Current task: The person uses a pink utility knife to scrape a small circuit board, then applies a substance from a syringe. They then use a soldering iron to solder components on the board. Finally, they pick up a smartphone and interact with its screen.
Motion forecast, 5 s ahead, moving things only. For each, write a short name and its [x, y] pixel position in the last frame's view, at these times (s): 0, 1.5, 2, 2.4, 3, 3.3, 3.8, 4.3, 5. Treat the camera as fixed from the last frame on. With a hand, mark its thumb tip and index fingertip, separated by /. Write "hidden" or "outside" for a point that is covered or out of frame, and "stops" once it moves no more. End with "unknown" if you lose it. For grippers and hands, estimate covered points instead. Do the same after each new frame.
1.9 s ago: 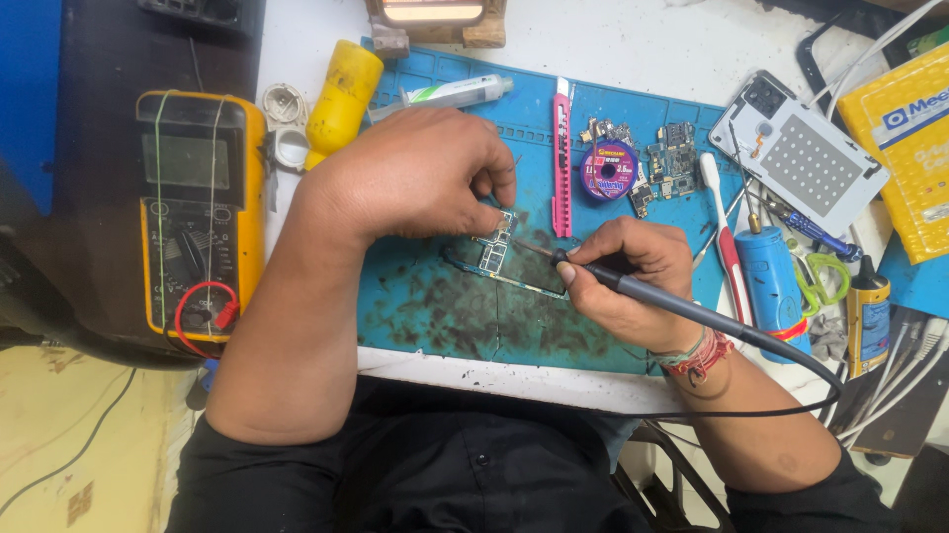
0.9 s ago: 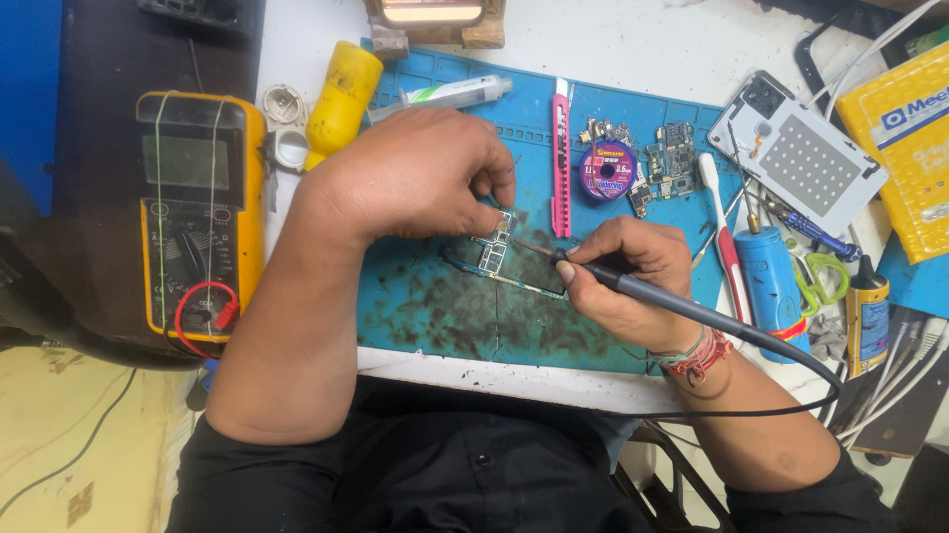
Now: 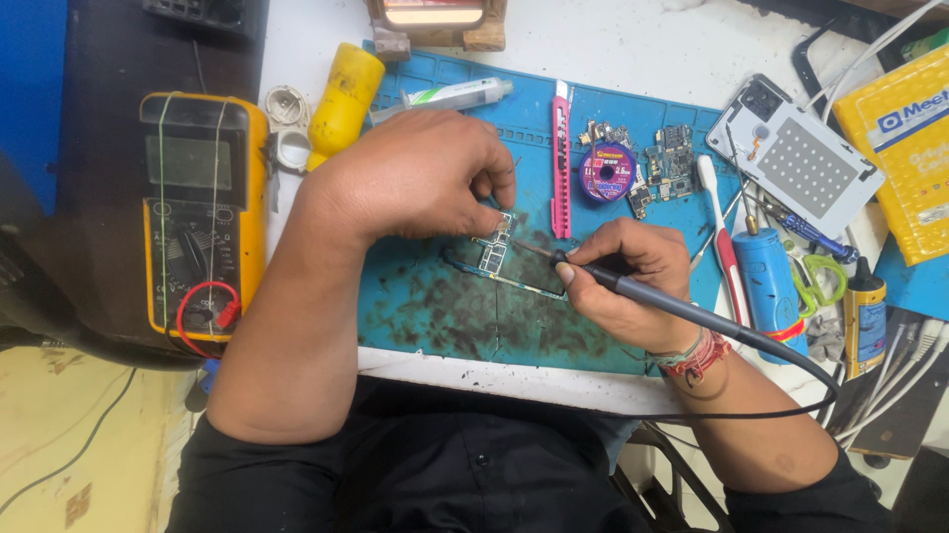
left hand: [489, 227]/[497, 200] [490, 228]/[497, 201] [489, 228]/[497, 201] [505, 198]/[510, 174] [518, 149]/[459, 22] [513, 132]/[457, 14] [505, 131]/[464, 17] [512, 137]/[474, 18] [506, 198]/[506, 186]

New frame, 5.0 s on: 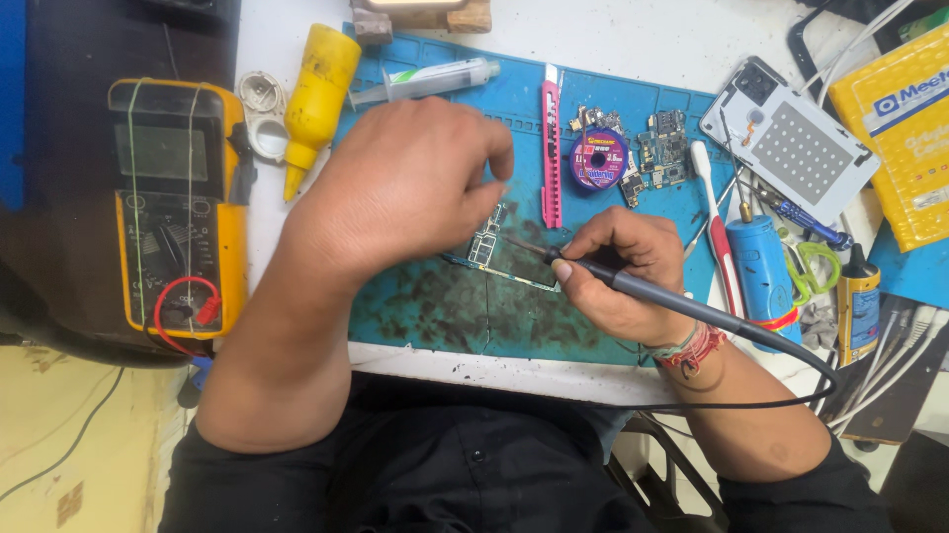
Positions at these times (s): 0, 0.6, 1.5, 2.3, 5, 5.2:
left hand: [492, 186]/[493, 175] [479, 208]/[486, 200] stops

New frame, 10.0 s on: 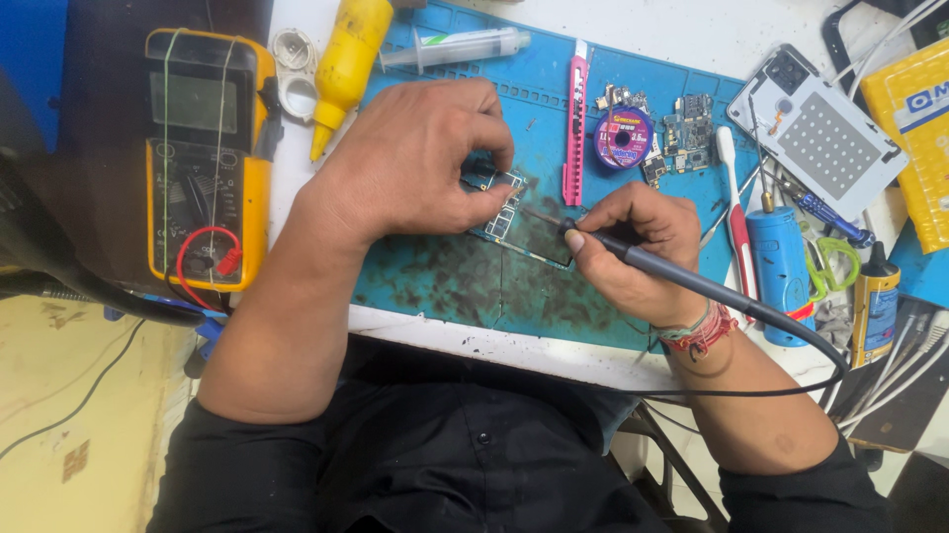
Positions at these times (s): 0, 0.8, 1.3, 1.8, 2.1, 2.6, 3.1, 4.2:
left hand: [501, 190]/[489, 167] [505, 170]/[495, 148] [513, 69]/outside [442, 47]/[413, 7] [509, 135]/[492, 114] [512, 185]/[499, 160] stops

